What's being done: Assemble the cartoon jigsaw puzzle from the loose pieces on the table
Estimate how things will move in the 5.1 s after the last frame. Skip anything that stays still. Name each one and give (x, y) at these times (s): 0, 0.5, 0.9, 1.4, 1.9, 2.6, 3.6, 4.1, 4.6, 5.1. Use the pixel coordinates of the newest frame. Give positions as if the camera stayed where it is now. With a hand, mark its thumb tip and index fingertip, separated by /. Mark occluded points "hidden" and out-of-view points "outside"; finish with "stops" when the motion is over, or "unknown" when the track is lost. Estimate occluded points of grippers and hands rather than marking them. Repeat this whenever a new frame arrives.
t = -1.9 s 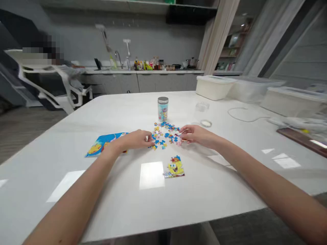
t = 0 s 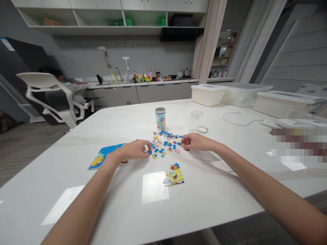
left hand: (147, 155)/(150, 153) (149, 154)/(149, 152) (149, 155)/(150, 152) (149, 154)/(150, 151) (146, 146)/(147, 144) (147, 149)/(146, 149) (146, 148)/(147, 146) (146, 148)/(148, 144) (146, 148)/(149, 142) (146, 147)/(149, 141)
right hand: (185, 149)/(182, 147) (188, 151)/(183, 149) (186, 150)/(183, 148) (189, 150)/(188, 148) (191, 142)/(188, 143) (180, 148)/(174, 147) (181, 143)/(175, 140) (184, 139)/(180, 142) (176, 144)/(169, 139) (181, 139)/(177, 137)

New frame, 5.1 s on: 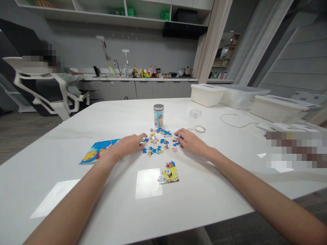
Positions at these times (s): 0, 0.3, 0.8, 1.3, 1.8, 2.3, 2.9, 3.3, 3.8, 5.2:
blue puzzle piece with red markings: hidden hidden hidden hidden hidden (182, 135) (182, 135) (182, 135) (181, 135) (168, 155)
left hand: (142, 144)/(146, 137) (142, 144)/(144, 140) (142, 146)/(145, 141) (145, 146)/(149, 141) (145, 145)/(149, 141) (145, 146)/(149, 142) (145, 146)/(149, 142) (145, 146)/(149, 142) (145, 145)/(149, 142) (161, 171)/(168, 169)
right hand: (178, 137)/(174, 135) (168, 141)/(161, 137) (166, 144)/(159, 141) (172, 140)/(166, 139) (176, 138)/(173, 132) (184, 132)/(179, 129) (181, 130)/(178, 133) (182, 131)/(178, 130) (184, 136)/(181, 136) (170, 155)/(166, 155)

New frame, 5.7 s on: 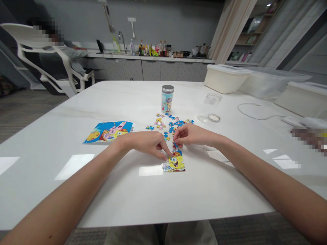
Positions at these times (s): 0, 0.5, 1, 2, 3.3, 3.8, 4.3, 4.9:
blue puzzle piece with red markings: (175, 144) (198, 128) (200, 131) stops
left hand: (166, 160)/(173, 160) (157, 129)/(158, 131) (151, 128)/(148, 127) (155, 140)/(152, 135) (154, 136)/(155, 130) (158, 131)/(156, 132) stops
right hand: (176, 143)/(175, 144) (201, 127)/(196, 128) (197, 125)/(193, 126) (173, 136)/(167, 138) (172, 132)/(166, 133) (173, 132)/(166, 133) (175, 133)/(168, 134) (176, 133)/(169, 134)

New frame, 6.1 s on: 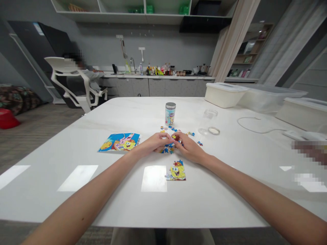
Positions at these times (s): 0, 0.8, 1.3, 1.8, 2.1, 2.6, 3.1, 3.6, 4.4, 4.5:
left hand: (176, 140)/(170, 142) (174, 142)/(171, 143) (175, 143)/(172, 143) (174, 143)/(171, 143) (174, 143)/(172, 143) (174, 144)/(173, 143) (174, 143)/(171, 143) (152, 136)/(150, 134) (153, 141)/(159, 138) (153, 141)/(159, 138)
right hand: (174, 141)/(171, 139) (174, 140)/(171, 136) (174, 140)/(170, 137) (174, 140)/(170, 138) (174, 141)/(169, 138) (174, 141)/(169, 138) (176, 136)/(178, 138) (198, 128)/(201, 129) (190, 130)/(196, 129) (190, 128)/(194, 126)

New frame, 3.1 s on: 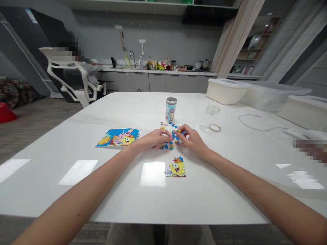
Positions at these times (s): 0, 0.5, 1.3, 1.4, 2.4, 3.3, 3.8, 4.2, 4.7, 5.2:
left hand: (175, 140)/(171, 140) (152, 132)/(150, 130) (153, 138)/(159, 135) (153, 138)/(159, 135) (156, 138)/(159, 135) stops
right hand: (177, 133)/(179, 134) (199, 125)/(202, 126) (191, 127)/(198, 125) (191, 124)/(196, 123) (196, 126)/(196, 121) (183, 134)/(180, 135) (183, 139)/(180, 137) (184, 136)/(179, 133) (183, 138)/(181, 134) (182, 136)/(181, 133)

